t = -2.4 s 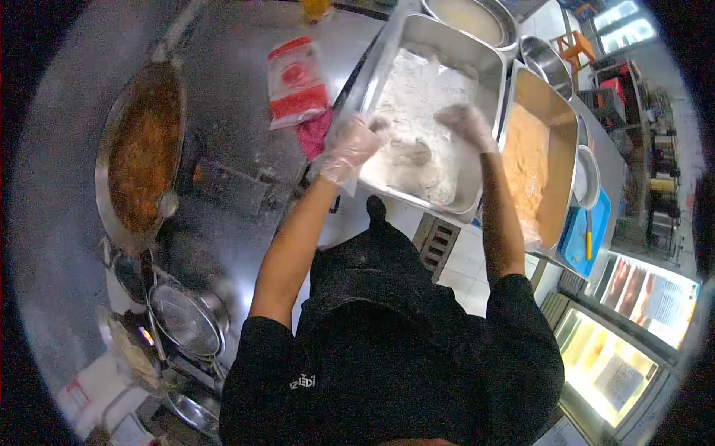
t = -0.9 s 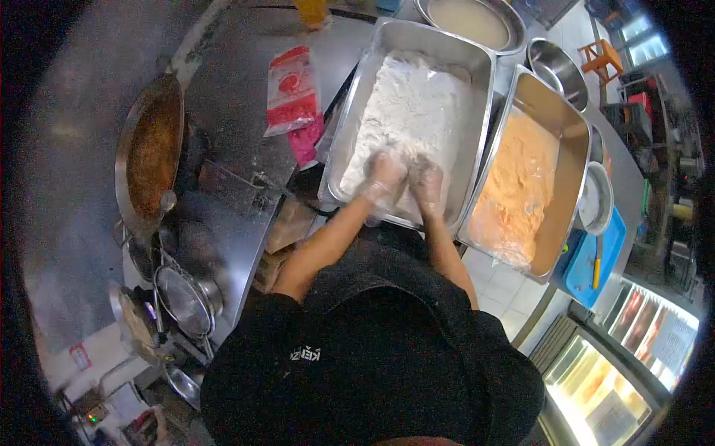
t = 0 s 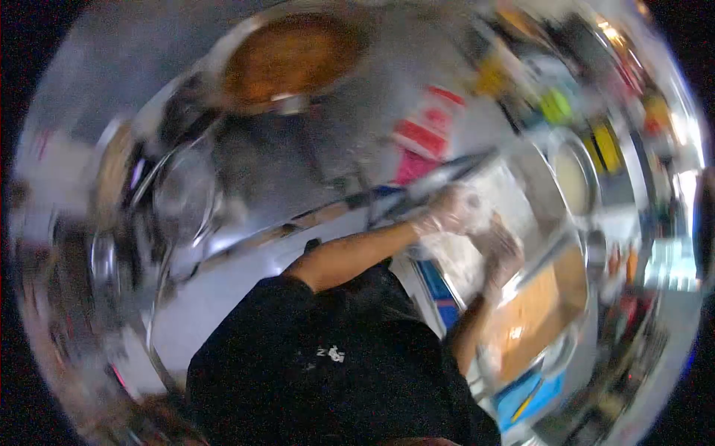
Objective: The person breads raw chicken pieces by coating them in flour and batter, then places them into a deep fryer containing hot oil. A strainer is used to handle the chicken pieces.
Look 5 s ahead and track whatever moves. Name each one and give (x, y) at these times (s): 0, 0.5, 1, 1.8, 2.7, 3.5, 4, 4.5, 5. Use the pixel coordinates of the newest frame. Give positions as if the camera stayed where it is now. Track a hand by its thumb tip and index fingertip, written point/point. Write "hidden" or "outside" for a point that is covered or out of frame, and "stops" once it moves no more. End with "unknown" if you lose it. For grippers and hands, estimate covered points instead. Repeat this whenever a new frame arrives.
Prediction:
flour-coated chicken piece: (471, 205) (120, 119) (99, 209) hidden hidden hidden hidden hidden hidden
flour-coated chicken piece: (485, 239) (133, 126) (112, 154) hidden hidden hidden hidden hidden hidden
left hand: (477, 211)/(475, 207) (112, 121)/(113, 113) (93, 195)/(91, 196) (113, 272)/(114, 269) (158, 263)/(158, 273) (173, 229)/(180, 230) (417, 232)/(413, 234) (449, 236)/(453, 231) (439, 243)/(435, 245)
right hand: (496, 237)/(493, 227) (129, 108)/(128, 92) (106, 139)/(109, 136) (159, 147)/(163, 135) (326, 337)/(327, 333) (409, 323)/(409, 316) (495, 299)/(492, 293) (462, 257)/(464, 263) (449, 258)/(451, 266)

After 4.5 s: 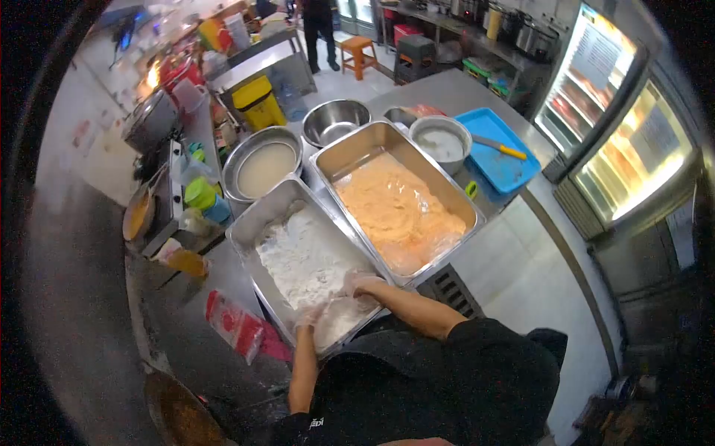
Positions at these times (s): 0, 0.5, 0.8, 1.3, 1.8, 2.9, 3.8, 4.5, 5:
left hand: (327, 307)/(323, 301) (339, 307)/(342, 309) (336, 313)/(338, 311) (323, 304)/(322, 301) (313, 307)/(306, 304) (312, 295)/(304, 296) (313, 294)/(314, 288) (313, 298)/(311, 304) (314, 294)/(308, 300)
right hand: (341, 298)/(351, 288) (349, 302)/(359, 295) (344, 306)/(350, 301) (325, 291)/(326, 288) (329, 284)/(335, 274) (330, 290)/(340, 275) (317, 274)/(311, 273) (322, 274)/(319, 272) (319, 274)/(320, 271)

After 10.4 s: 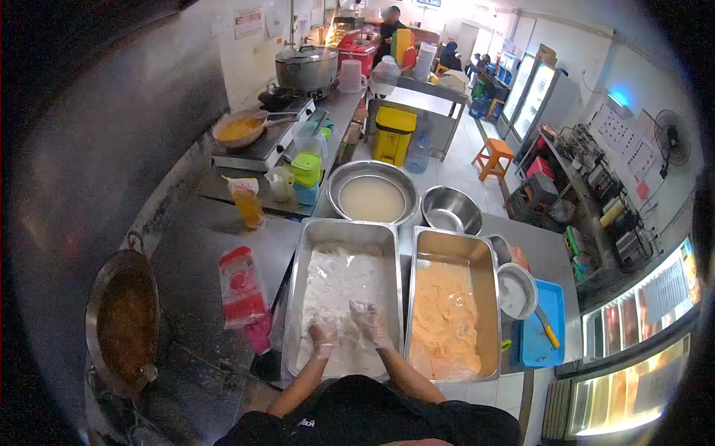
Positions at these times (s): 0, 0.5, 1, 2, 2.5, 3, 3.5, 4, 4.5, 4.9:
flour-coated chicken piece: hidden hidden hidden hidden (322, 318) (338, 320) (325, 350) (291, 401) outside hidden
flour-coated chicken piece: hidden hidden hidden (366, 312) (354, 318) (353, 326) (366, 339) (351, 373) outside hidden
left hand: (332, 318)/(326, 319) (336, 321)/(329, 317) (331, 322)/(323, 320) (333, 320)/(329, 317) (330, 317)/(328, 317) (334, 321)/(333, 320) (314, 341)/(312, 337) (270, 404)/(269, 391) unknown
right hand: (354, 310)/(358, 311) (352, 316)/(357, 321) (359, 312)/(360, 310) (356, 315)/(354, 311) (360, 314)/(357, 315) (356, 322)/(360, 315) (375, 337)/(371, 330) (373, 376)/(367, 363) outside unknown

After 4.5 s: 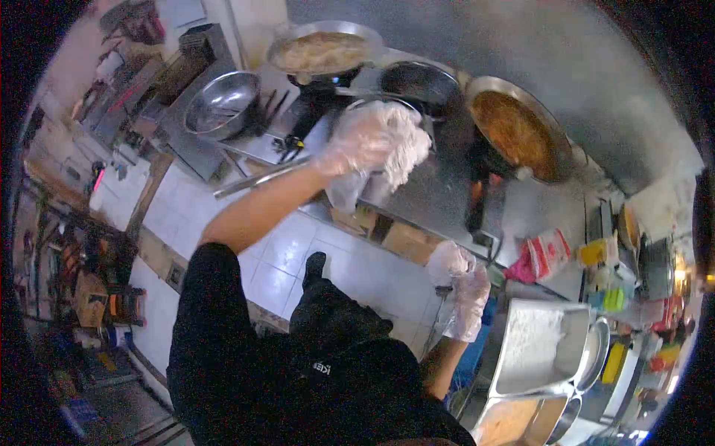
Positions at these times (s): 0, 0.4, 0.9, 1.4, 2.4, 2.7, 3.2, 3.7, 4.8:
flour-coated chicken piece: (404, 145) (285, 43) (271, 36) (284, 48) hidden hidden hidden hidden hidden
flour-coated chicken piece: (445, 263) (332, 47) (344, 38) hidden hidden hidden hidden hidden hidden
left hand: (407, 138)/(412, 129) (282, 39)/(284, 31) (269, 34)/(270, 31) (282, 36)/(282, 32) (477, 90)/(482, 87) (515, 290)/(518, 288) (500, 337)/(506, 332) (526, 362)/(524, 352) (317, 246)/(318, 241)
right hand: (453, 265)/(461, 251) (336, 40)/(339, 41) (346, 28)/(349, 27) outside (478, 342)/(476, 343) (490, 389)/(476, 385) (511, 398)/(507, 394) (538, 352)/(534, 346) (368, 115)/(362, 114)

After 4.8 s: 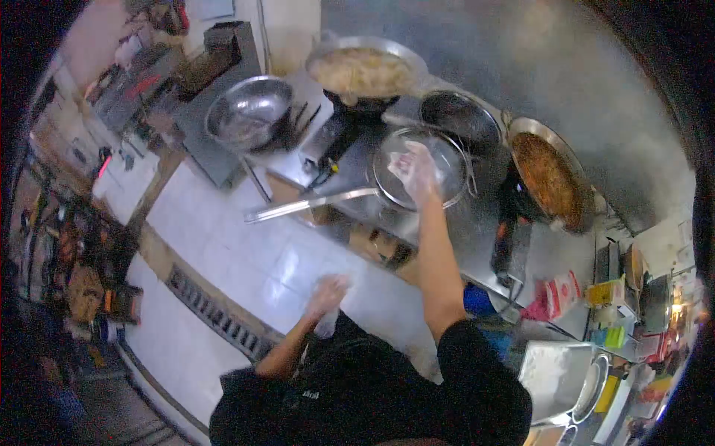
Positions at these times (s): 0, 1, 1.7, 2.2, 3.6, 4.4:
long-handled metal spatula: hidden (434, 138) (470, 107) (422, 44) (381, 71) (398, 64)
left hand: (344, 290)/(345, 284) (284, 271)/(285, 276) (259, 267)/(265, 267) (247, 242)/(252, 247) (248, 260)/(252, 258) (247, 249)/(250, 255)
right hand: (418, 154)/(409, 150) (423, 158)/(419, 154) (473, 146)/(476, 145) (425, 23)/(430, 23) (391, 68)/(398, 70) (422, 64)/(430, 70)

